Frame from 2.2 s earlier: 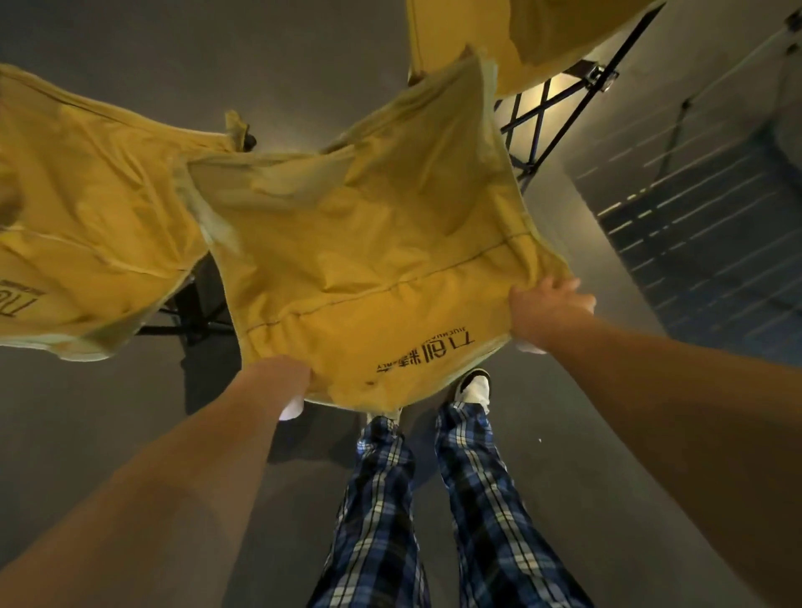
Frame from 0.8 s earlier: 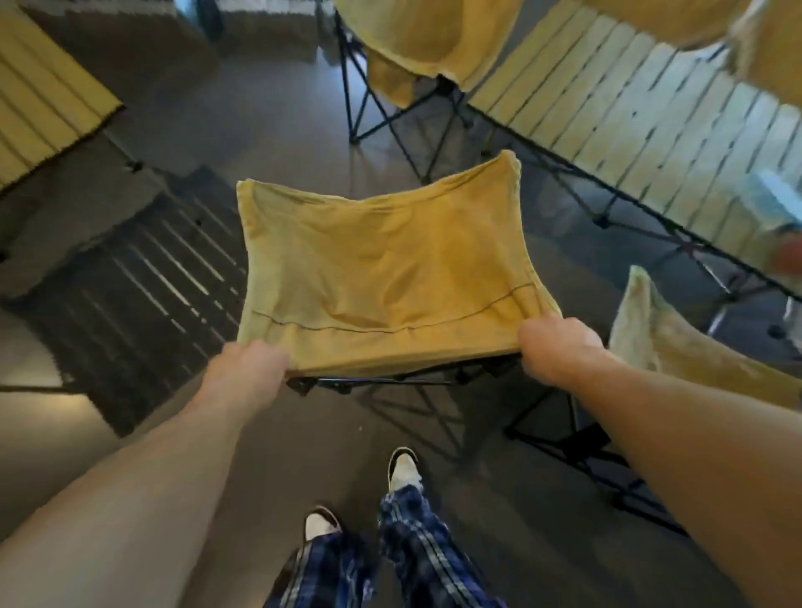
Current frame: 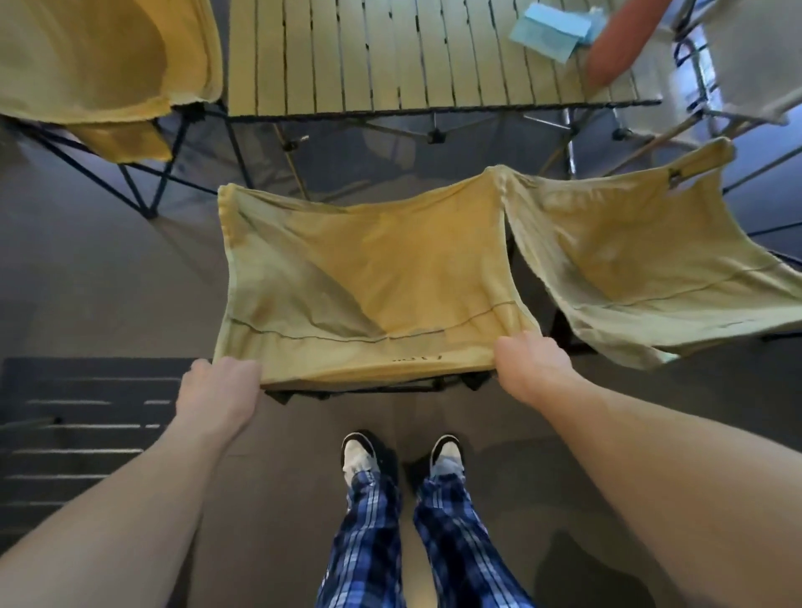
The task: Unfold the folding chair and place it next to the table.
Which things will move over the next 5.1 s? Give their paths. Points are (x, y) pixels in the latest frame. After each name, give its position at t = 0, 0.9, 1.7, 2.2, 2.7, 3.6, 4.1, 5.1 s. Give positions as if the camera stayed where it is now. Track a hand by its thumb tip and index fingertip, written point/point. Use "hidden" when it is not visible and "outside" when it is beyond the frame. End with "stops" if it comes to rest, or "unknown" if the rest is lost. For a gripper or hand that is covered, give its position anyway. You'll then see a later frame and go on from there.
yellow fabric camping chair: (373, 286) (377, 288) (319, 229) stops
yellow fabric camping chair: outside outside outside outside outside outside outside (59, 573)
left hand: (233, 383)/(242, 392) (239, 408)/(251, 406) outside outside outside outside outside outside
right hand: (524, 366)/(512, 364) (482, 389)/(498, 380) outside/(210, 553) outside outside outside outside (64, 578)/(76, 561)

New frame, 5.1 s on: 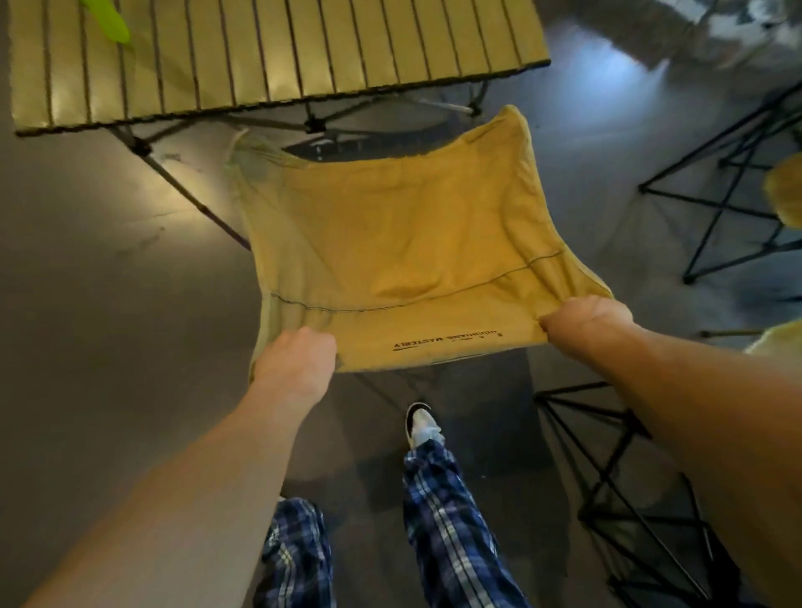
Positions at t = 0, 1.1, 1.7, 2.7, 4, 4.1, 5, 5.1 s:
yellow fabric camping chair: (407, 251) (497, 235) (542, 228) hidden hidden hidden (508, 237) (508, 237)
left hand: (312, 356)/(317, 361) (458, 339)/(458, 339) (473, 336)/(469, 328) outside outside outside outside outside
right hand: (572, 339)/(559, 331) (728, 310)/(711, 311) (579, 308)/(559, 306) outside outside outside outside outside

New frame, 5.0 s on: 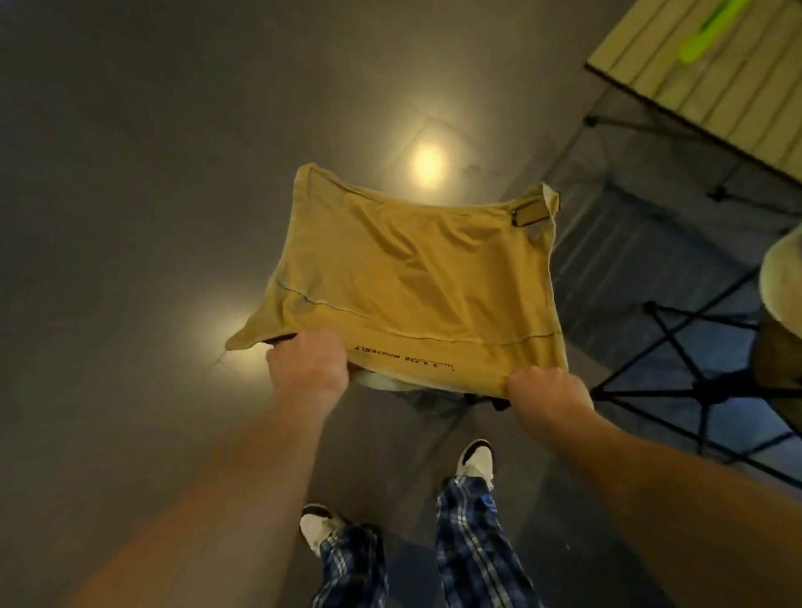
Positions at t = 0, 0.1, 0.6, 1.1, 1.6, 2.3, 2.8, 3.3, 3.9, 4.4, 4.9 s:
yellow camping chair with strap: (420, 282) (503, 274) (705, 263) (704, 222) (707, 214) (667, 129) (667, 129) hidden hidden hidden hidden
left hand: (322, 355)/(328, 359) (388, 333)/(391, 337) (567, 285)/(552, 287) (573, 249)/(561, 256) (533, 213)/(525, 217) outside outside outside outside outside outside
right hand: (517, 399)/(515, 393) (584, 402)/(577, 394) (764, 412)/(733, 395) (769, 363)/(747, 350) (769, 363)/(752, 354) (706, 7)/(684, 11) outside outside outside outside outside

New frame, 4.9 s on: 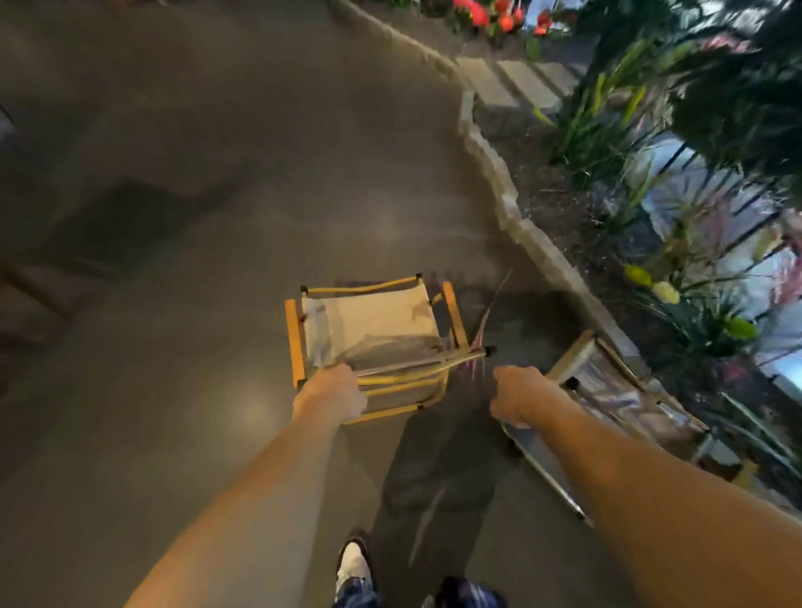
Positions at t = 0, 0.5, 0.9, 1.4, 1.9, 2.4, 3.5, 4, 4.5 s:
beige folding armchair: (373, 338) (375, 346) (375, 361) (366, 361) (320, 477) outside outside outside outside
left hand: (353, 395)/(350, 394) (344, 383)/(330, 376) (333, 398)/(320, 397) (339, 402)/(332, 407) (404, 555)/(399, 572) (592, 599)/outside (655, 514)/(655, 511) (681, 474)/(720, 495) (611, 363)/(598, 350)
right hand: (493, 402)/(495, 388) (479, 353)/(474, 345) (478, 361)/(478, 358) (467, 332)/(469, 332) (395, 354)/(395, 355) (409, 480)/(409, 475) (487, 524)/(474, 533) (653, 567)/(658, 585) (673, 447)/(678, 455)

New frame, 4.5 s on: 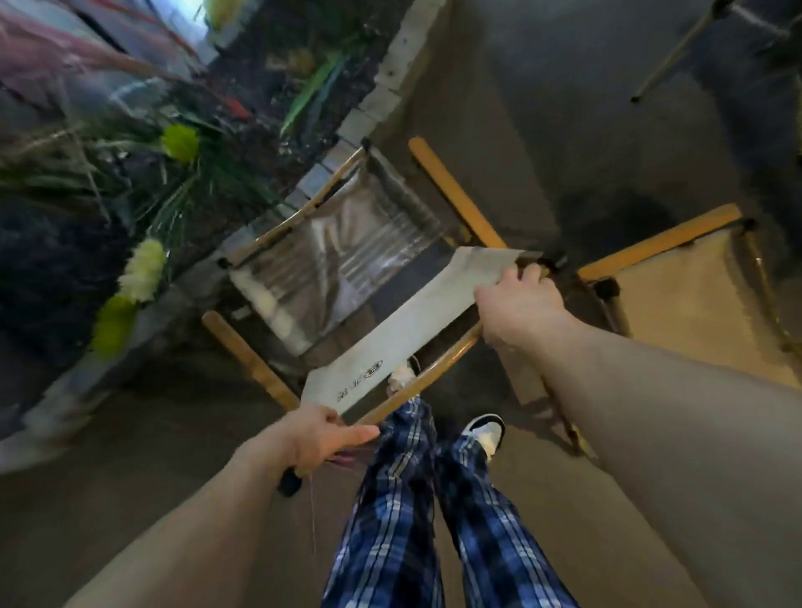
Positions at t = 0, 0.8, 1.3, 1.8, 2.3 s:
folding armchair with shiny brown seat: (363, 288) (334, 284) (407, 198) (521, 82) (588, 53)
left hand: (377, 437)/(346, 446) (256, 425)/(256, 435) (265, 281)/(262, 289) (388, 2)/(374, 2) outside
right hand: (494, 317)/(488, 294) (497, 260)/(509, 246) (604, 162)/(618, 165) (710, 104)/(720, 114) (660, 134)/(657, 142)

